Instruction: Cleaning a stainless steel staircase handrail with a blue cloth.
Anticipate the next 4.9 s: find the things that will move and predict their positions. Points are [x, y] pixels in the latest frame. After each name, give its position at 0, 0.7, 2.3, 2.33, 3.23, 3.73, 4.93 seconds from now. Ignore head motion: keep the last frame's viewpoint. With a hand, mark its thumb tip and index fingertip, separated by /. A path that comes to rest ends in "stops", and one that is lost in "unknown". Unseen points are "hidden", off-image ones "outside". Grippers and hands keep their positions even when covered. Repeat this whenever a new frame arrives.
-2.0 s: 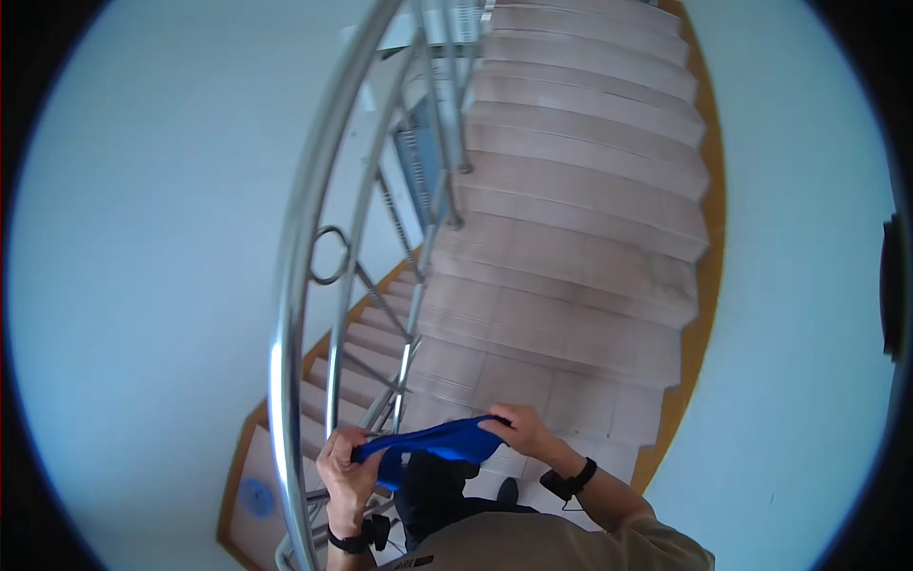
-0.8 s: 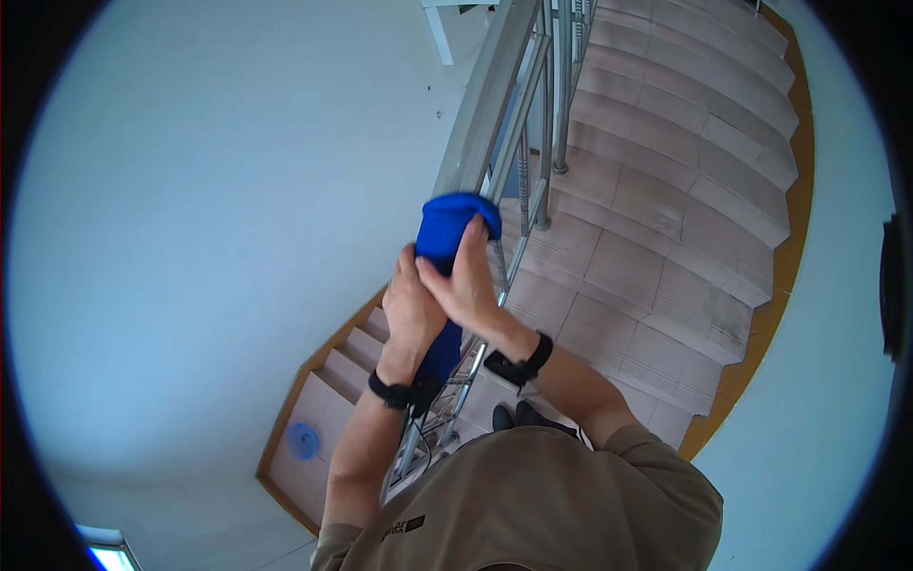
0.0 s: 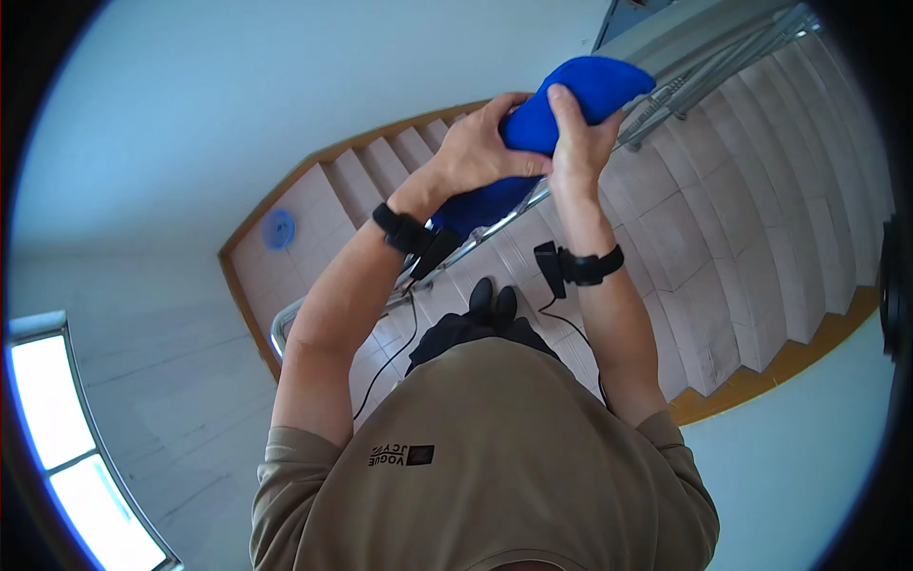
blue cloth: [539, 126] [557, 29] [638, 15] [645, 12] outside outside [611, 3]
left hand: [548, 167]/[525, 93] [538, 101]/[498, 39] [619, 63]/outside [635, 52]/outside unknown
right hand: [551, 84]/[594, 74] [534, 11]/[621, 17] outside unknown

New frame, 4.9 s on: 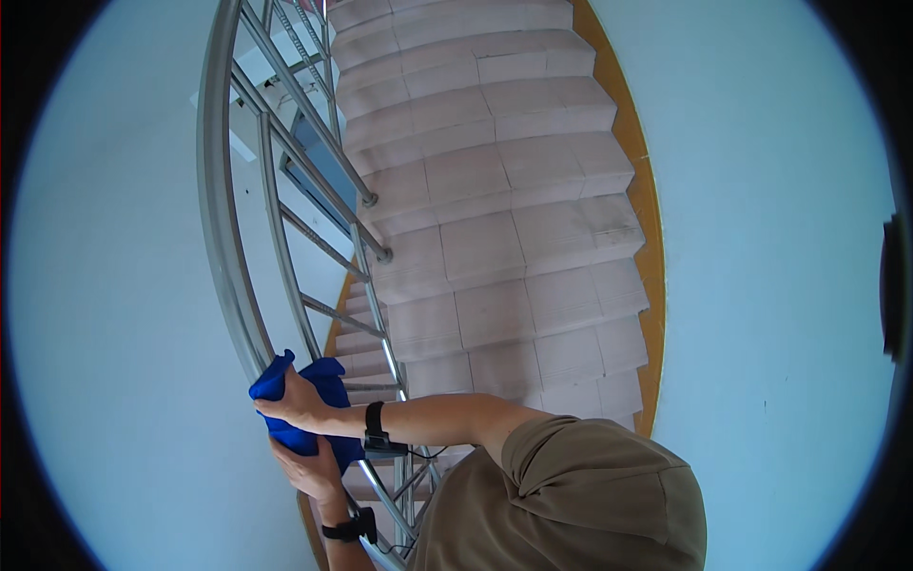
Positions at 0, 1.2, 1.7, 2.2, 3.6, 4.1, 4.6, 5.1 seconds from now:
blue cloth: [300, 425] [261, 296] [247, 249] [264, 308] [296, 383] [322, 432] [344, 362] [322, 272]
left hand: [317, 434]/[268, 433] [302, 359]/[242, 330] [289, 320]/[217, 285] [280, 336]/[280, 307] [314, 394]/[287, 395] [350, 460]/[317, 458] [367, 460]/[349, 453] [355, 494]/[331, 486]
right hand: [256, 402]/[272, 372] [217, 237]/[224, 176] [191, 186]/[220, 148] [225, 277]/[233, 270] [274, 352]/[273, 356] [303, 409]/[310, 414] [325, 322]/[306, 333] [299, 340]/[285, 323]

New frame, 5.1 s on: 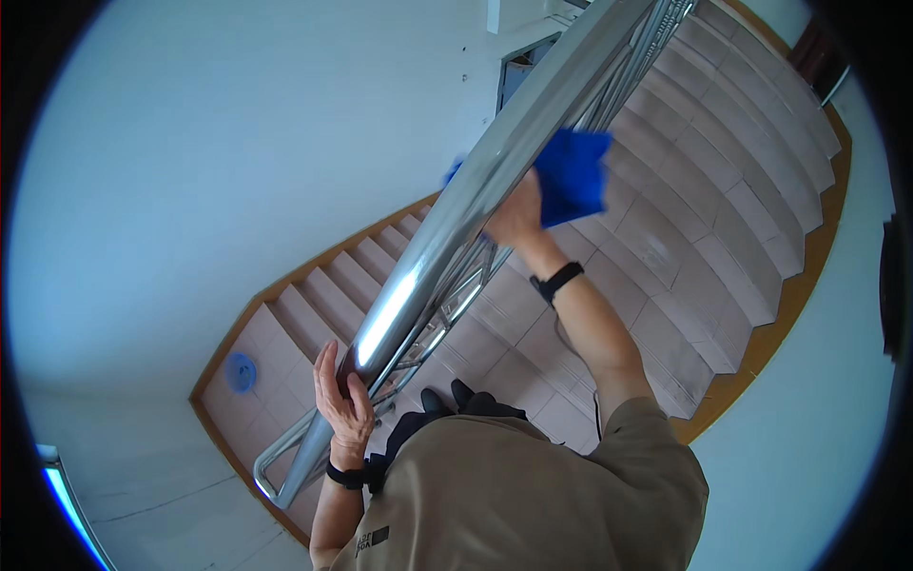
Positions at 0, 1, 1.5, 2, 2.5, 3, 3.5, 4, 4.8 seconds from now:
blue cloth: [564, 174] [575, 122] [527, 174] [575, 114] [567, 122] [524, 177] [476, 250] [543, 182] [544, 168]
left hand: [347, 376]/[334, 345] [361, 375]/[346, 351] [361, 370]/[344, 345] [361, 376]/[344, 353] [364, 364]/[347, 342] [359, 369]/[345, 346] [362, 374]/[345, 346] stops
right hand: [469, 194]/[477, 168] [581, 58]/[616, 39] [534, 127]/[565, 117] [588, 60]/[613, 70] [570, 89]/[592, 84] [501, 172]/[546, 151] [429, 269]/[490, 240] [538, 127]/[570, 103] [546, 115]/[574, 110]

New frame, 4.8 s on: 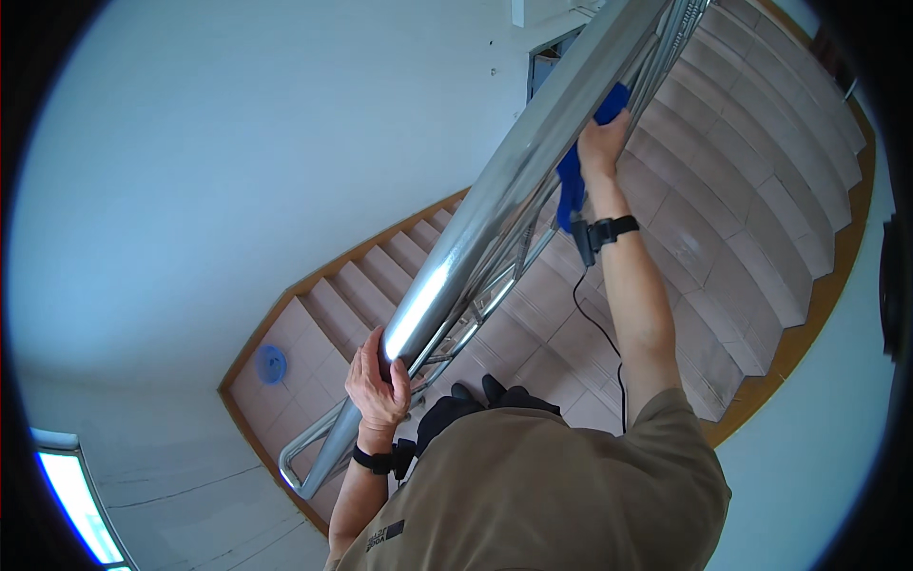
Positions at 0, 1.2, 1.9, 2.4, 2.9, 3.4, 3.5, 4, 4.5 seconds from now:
blue cloth: [579, 157] [482, 259] [556, 198] [641, 89] [493, 210] [533, 156] [541, 144] [567, 144] [466, 288]
left hand: [398, 357]/[381, 331] [394, 355]/[375, 327] [390, 359]/[372, 333] [396, 354]/[379, 330] [474, 317]/[419, 258] [524, 213]/[492, 135] [527, 213]/[501, 132] [559, 196]/[518, 137] [463, 328]/[457, 267]
right hand: [579, 104]/[606, 100] [477, 229]/[482, 223] [522, 179]/[553, 154] [635, 103]/[659, 64] [470, 256]/[447, 237] [489, 83]/[477, 93] [517, 33]/[507, 56] [476, 72]/[497, 74] [393, 247]/[408, 237]

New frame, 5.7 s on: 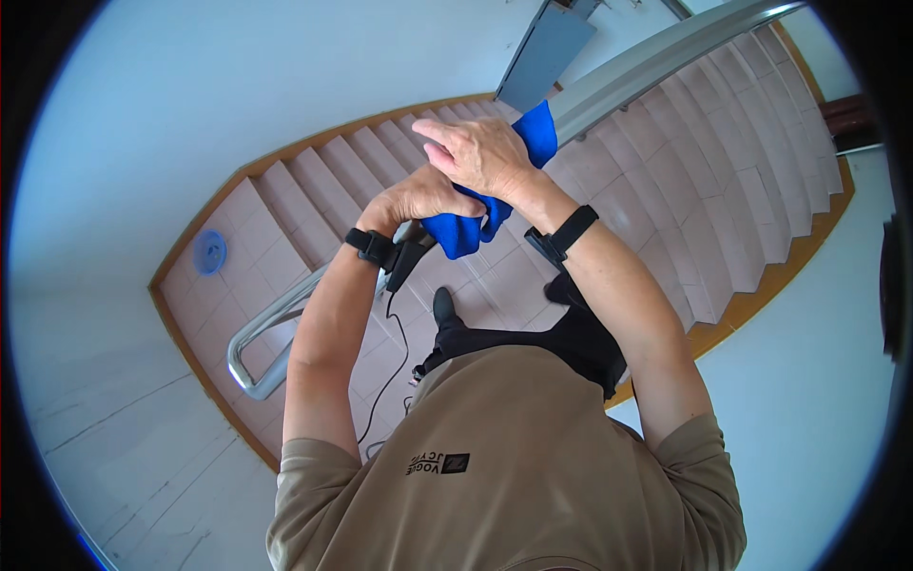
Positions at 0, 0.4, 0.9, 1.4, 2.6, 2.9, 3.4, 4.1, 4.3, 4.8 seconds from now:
blue cloth: [482, 197] [472, 182] [522, 133] [643, 52] [724, 60] [704, 59] [666, 57] [717, 38] [714, 25] [721, 3]
left hand: [478, 215]/[484, 183] [464, 218]/[458, 178] [506, 172]/[506, 101] [639, 68]/[638, 7] [738, 53]/[692, 50] [721, 69]/[675, 60] [636, 118]/[654, 61] [554, 169]/[536, 76] [520, 167]/[503, 96] [490, 175]/[471, 127]
right hand: [432, 147]/[420, 123] [501, 213]/[489, 189] [552, 243]/[555, 219] [554, 248]/[558, 228] [615, 256]/[612, 242] [624, 242]/[619, 227] [674, 67]/[665, 64] [698, 5]/[737, 36] outside/[737, 27] outside/[735, 10]

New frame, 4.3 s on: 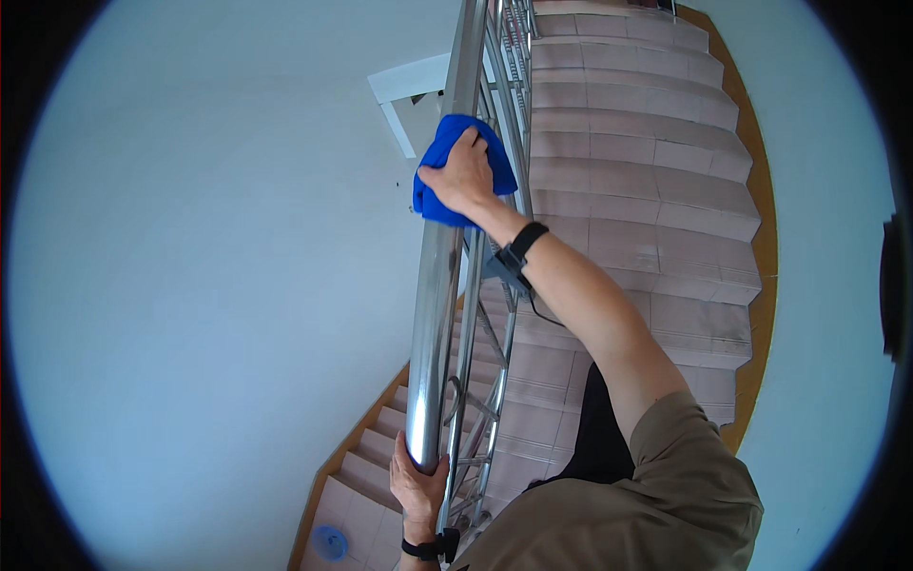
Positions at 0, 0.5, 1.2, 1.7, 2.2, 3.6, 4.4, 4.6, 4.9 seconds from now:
blue cloth: [461, 168] [452, 114] [508, 138] [498, 191] [479, 306] [477, 231] [495, 162] [499, 198] [514, 240]
left hand: [447, 461]/[400, 433] [444, 466]/[409, 448] [453, 488]/[416, 472] [441, 462]/[407, 441] [441, 460]/[405, 440] [440, 467]/[412, 459] [441, 483]/[407, 471] [435, 488]/[404, 477] [432, 498]/[413, 498]
right hand: [422, 169]/[474, 129] [443, 86]/[467, 93] [471, 127]/[493, 119] [468, 191]/[492, 182] [450, 318]/[476, 297] [486, 206]/[477, 214] [494, 151]/[491, 149] [495, 187]/[492, 184] [515, 225]/[507, 228]

